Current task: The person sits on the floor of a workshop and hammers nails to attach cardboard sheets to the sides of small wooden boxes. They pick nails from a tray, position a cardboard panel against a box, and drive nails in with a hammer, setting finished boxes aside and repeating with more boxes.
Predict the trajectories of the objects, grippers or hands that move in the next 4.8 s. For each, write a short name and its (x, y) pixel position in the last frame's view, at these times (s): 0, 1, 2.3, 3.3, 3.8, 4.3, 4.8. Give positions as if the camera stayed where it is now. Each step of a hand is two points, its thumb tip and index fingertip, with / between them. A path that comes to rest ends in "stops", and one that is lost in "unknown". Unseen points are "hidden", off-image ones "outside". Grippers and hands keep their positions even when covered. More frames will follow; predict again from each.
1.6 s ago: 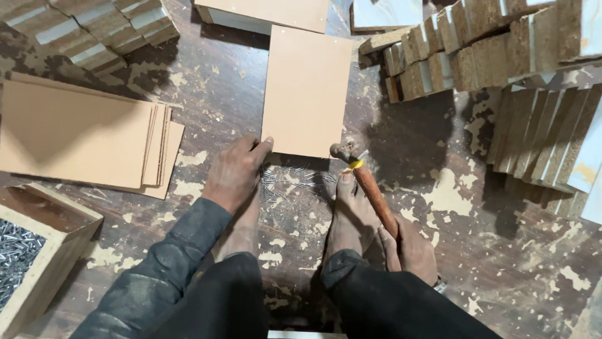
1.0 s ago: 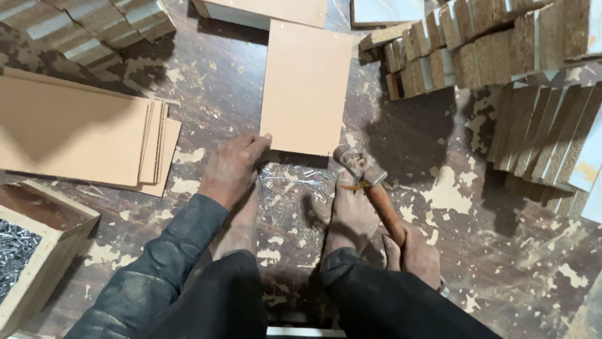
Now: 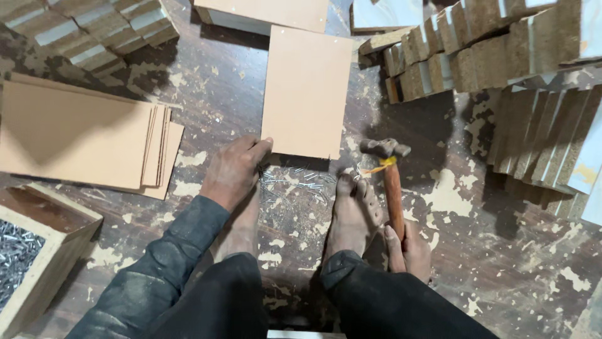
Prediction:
hammer with wooden handle: (392, 188) (403, 189) (397, 194) (363, 192) (412, 185) (359, 193) (366, 194)
left hand: (254, 159)/(269, 141) (254, 160)/(269, 142) (310, 156)/(320, 148) (317, 157)/(319, 149) (315, 157)/(320, 152) (315, 156)/(319, 148) (317, 168)/(319, 151)
right hand: (388, 230)/(391, 229) (334, 145)/(341, 142) (379, 210)/(398, 209) (367, 232)/(375, 219) (399, 222)/(398, 227) (364, 229)/(373, 219) (367, 229)/(374, 215)

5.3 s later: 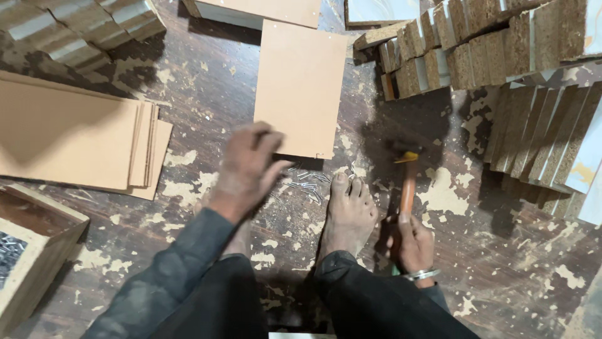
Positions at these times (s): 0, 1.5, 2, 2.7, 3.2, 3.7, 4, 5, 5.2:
hammer with wooden handle: (407, 193) (415, 171) (415, 171) (415, 171) (417, 186) (372, 198) (384, 196) (371, 179) (393, 188)
left hand: (290, 166)/(280, 139) (241, 161)/(261, 136) (244, 152)/(265, 128) (248, 150)/(267, 129) (247, 151)/(265, 129) (242, 156)/(264, 131) (242, 152)/(264, 129) (243, 153)/(265, 129) (249, 154)/(264, 130)
right hand: (403, 212)/(389, 219) (334, 156)/(336, 155) (326, 155)/(336, 155) (366, 153)/(369, 150) (399, 216)/(398, 209) (379, 237)/(378, 233) (384, 235)/(381, 239) (381, 219)/(388, 220) (394, 220)/(384, 232)

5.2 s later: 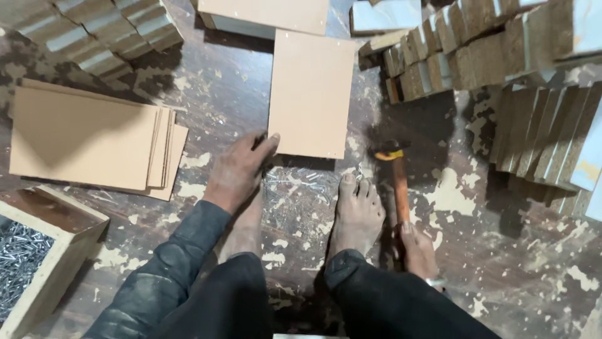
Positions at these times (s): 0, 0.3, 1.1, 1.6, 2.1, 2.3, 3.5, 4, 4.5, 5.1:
hammer with wooden handle: (401, 188) (410, 181) (410, 181) (410, 181) (410, 181) (410, 181) (404, 193) (380, 203) (327, 182) (360, 184)
small nail: hidden hidden hidden hidden hidden hidden (273, 170) (294, 151) stops
left hand: (260, 157)/(274, 134) (272, 156)/(278, 140) (273, 124)/(276, 111) (272, 157)/(280, 134) (276, 158)/(272, 128) (275, 179)/(261, 153) (267, 175)/(267, 173) (283, 151)/(286, 144) (278, 150)/(282, 145) (287, 163)/(277, 128)
right hand: (402, 222)/(392, 234) (372, 192)/(385, 172) (369, 144)/(372, 139) (333, 162)/(343, 142) (356, 176)/(366, 158) (402, 207)/(422, 193) (402, 217)/(402, 206) (392, 244)/(393, 239) (361, 220)/(368, 206) (374, 219)/(384, 219)

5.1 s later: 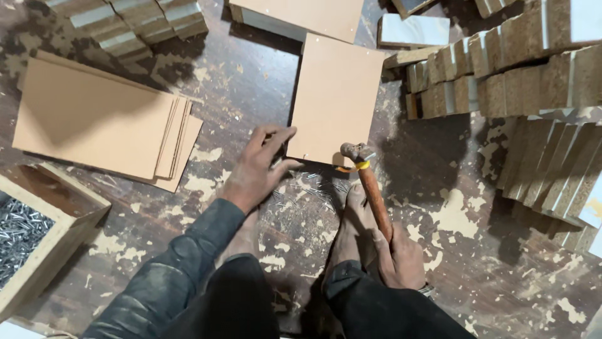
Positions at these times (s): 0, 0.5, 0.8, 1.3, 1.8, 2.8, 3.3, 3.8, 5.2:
hammer with wooden handle: (373, 198) (348, 188) (345, 191) (377, 187) (347, 200) hidden hidden (431, 208) (431, 208)
wooden box with cardboard panel: (336, 100) (337, 100) (337, 99) (337, 99) (336, 103) (354, 108) (293, 89) (293, 86) (304, 90)
left hand: (298, 167)/(292, 131) (289, 160)/(291, 134) (288, 158)/(292, 132) (290, 156)/(291, 129) (281, 160)/(281, 122) (329, 135)/(334, 125) (313, 125)/(314, 120) (264, 129)/(246, 109) (249, 127)/(246, 87)
right hand: (377, 232)/(386, 232) (363, 226)/(373, 224) (362, 221)/(366, 213) (372, 221)/(372, 210) (361, 223)/(370, 215) unknown

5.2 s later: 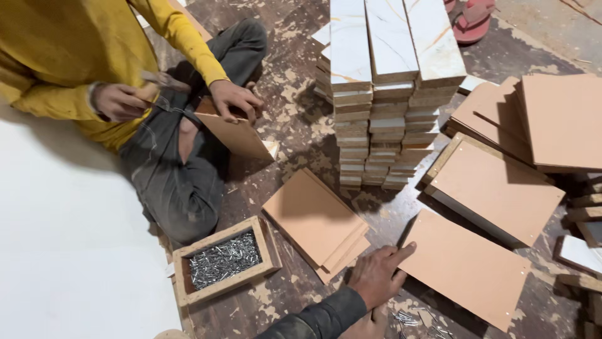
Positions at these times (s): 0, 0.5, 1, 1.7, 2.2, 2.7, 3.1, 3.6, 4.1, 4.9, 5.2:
wooden box with cardboard panel: (465, 269) (465, 270) (475, 262) (470, 269) (465, 268) (465, 267) (458, 267) (464, 272) (464, 274) stops
chipboard strip: hidden hidden hidden (436, 307) (442, 307) (462, 315) (462, 318) (462, 318) (462, 318) hidden hidden
left hand: (400, 274)/(412, 243) (403, 276)/(413, 244) (422, 270)/(424, 240) (407, 280)/(420, 256) (396, 281)/(414, 264) (416, 290)/(412, 263) (411, 289)/(406, 266) (413, 290)/(410, 265) stops

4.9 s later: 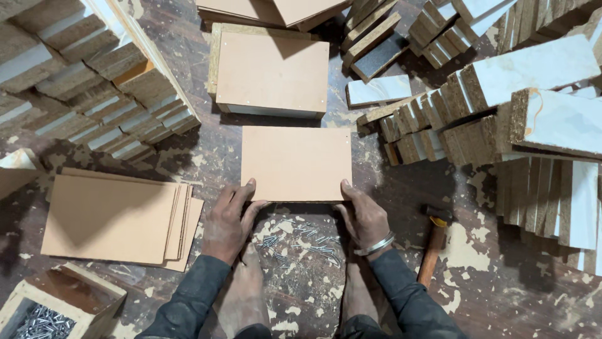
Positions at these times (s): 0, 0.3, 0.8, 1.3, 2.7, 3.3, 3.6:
left hand: (262, 205)/(252, 183) (262, 205)/(252, 183) (252, 206)/(252, 182) (244, 212)/(252, 186) (249, 204)/(253, 185) (256, 201)/(252, 181) (271, 242)/(261, 227)
right hand: (337, 203)/(345, 183) (341, 200)/(345, 187) (347, 204)/(344, 185) (349, 205)/(346, 192) (353, 197)/(353, 201) (341, 197)/(354, 198) (418, 260)/(433, 252)

